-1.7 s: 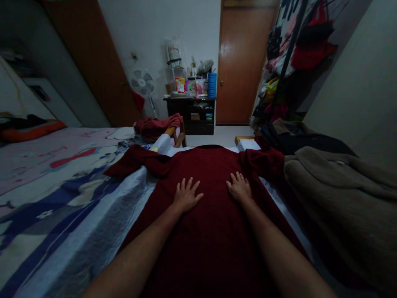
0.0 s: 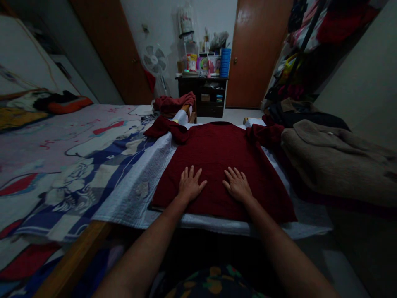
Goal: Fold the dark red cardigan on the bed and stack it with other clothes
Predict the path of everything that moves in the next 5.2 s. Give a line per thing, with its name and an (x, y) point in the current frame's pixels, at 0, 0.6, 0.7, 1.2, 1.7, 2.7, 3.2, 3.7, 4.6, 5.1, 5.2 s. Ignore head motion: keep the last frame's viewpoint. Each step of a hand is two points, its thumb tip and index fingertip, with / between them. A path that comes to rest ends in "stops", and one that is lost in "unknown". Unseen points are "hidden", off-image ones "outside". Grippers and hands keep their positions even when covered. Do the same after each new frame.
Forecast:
left hand: (205, 181)/(200, 169) (216, 192)/(216, 181) (216, 192)/(215, 180) (208, 188)/(206, 177) (218, 198)/(219, 186) (219, 205)/(220, 206) (214, 208)/(221, 212) (223, 216)/(224, 211) (225, 218)/(227, 217) (226, 219)/(226, 220) (226, 219)/(226, 220)
right hand: (223, 181)/(225, 171) (224, 190)/(223, 179) (223, 191)/(222, 180) (218, 192)/(217, 179) (219, 183)/(217, 172) (229, 202)/(227, 196) (233, 199)/(230, 191) (240, 191)/(241, 189) (245, 188)/(245, 184) stops

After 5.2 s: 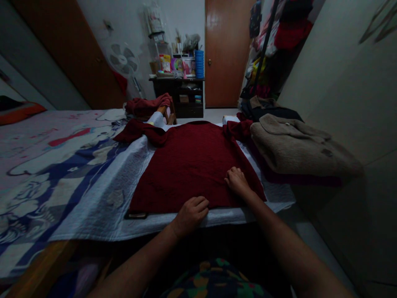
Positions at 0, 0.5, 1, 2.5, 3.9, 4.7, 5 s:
left hand: (207, 213)/(208, 214) (206, 213)/(207, 214) (205, 211)/(206, 213) (206, 210)/(213, 203) (206, 201)/(205, 183) (174, 182)/(167, 172) (167, 181)/(159, 172)
right hand: (226, 179)/(227, 177) (227, 175)/(227, 175) (237, 168)/(234, 164) (216, 174)/(221, 164) (207, 185)/(206, 174) (204, 172)/(205, 163) (204, 174)/(206, 165)

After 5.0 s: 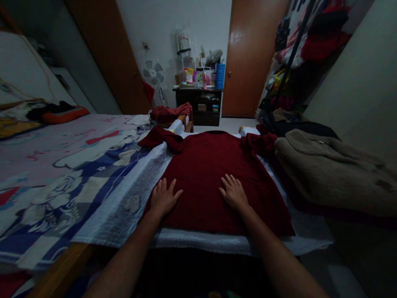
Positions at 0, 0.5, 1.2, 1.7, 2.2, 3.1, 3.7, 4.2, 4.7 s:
left hand: (181, 191)/(174, 180) (214, 179)/(215, 170) (218, 181)/(215, 170) (216, 176)/(215, 169) (211, 157)/(205, 152) (207, 155)/(205, 150) (207, 153)/(198, 149) (203, 153)/(200, 148) (202, 153)/(196, 149)
right hand: (220, 188)/(222, 178) (220, 188)/(222, 178) (220, 167)/(221, 161) (221, 166)/(223, 160) (220, 166)/(223, 160) (214, 155)/(215, 151) (225, 154)/(230, 150) (217, 151)/(220, 145) (219, 149)/(224, 144)

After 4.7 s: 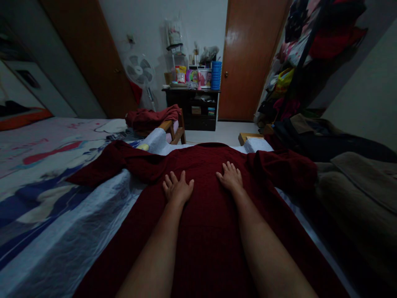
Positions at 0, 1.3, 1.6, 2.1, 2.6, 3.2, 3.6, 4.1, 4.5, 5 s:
left hand: (191, 181)/(182, 173) (197, 158)/(190, 152) (204, 167)/(198, 159) (209, 172)/(203, 162) (209, 172)/(203, 163) unknown
right hand: (217, 173)/(223, 164) (217, 173)/(224, 165) (218, 173)/(224, 165) (218, 171)/(226, 163) (224, 159)/(232, 155) (226, 155)/(234, 153) (227, 156)/(232, 149) (224, 157)/(230, 152) (226, 156)/(233, 152) (219, 157)/(220, 154)

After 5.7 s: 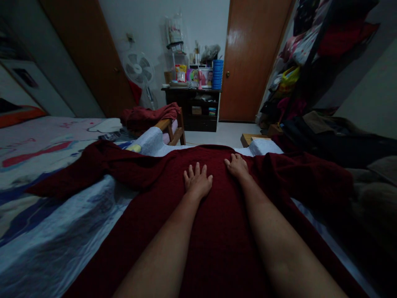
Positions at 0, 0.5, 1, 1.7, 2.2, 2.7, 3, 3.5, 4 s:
right hand: (226, 159)/(231, 156) (232, 159)/(236, 155) (227, 163)/(236, 160) (232, 159)/(239, 156) (235, 160)/(237, 157) (219, 175)/(221, 165) (216, 177)/(218, 167) stops

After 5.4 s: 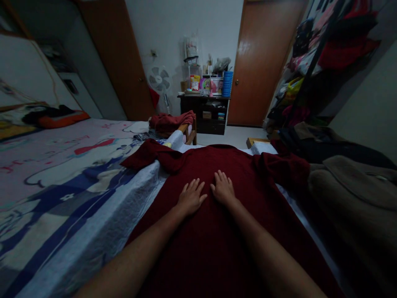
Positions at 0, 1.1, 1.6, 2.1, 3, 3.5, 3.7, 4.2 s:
left hand: (205, 194)/(204, 182) (216, 211)/(213, 195) (218, 234)/(213, 213) (216, 258)/(210, 229) (213, 272)/(219, 247) (212, 275)/(216, 248) (212, 279)/(215, 250) (238, 284)/(242, 257)
right hand: (213, 184)/(217, 174) (235, 215)/(239, 201) (240, 229)/(245, 211) (247, 252)/(252, 228) (218, 284)/(217, 249) (232, 293)/(233, 255) (244, 291)/(243, 256) unknown

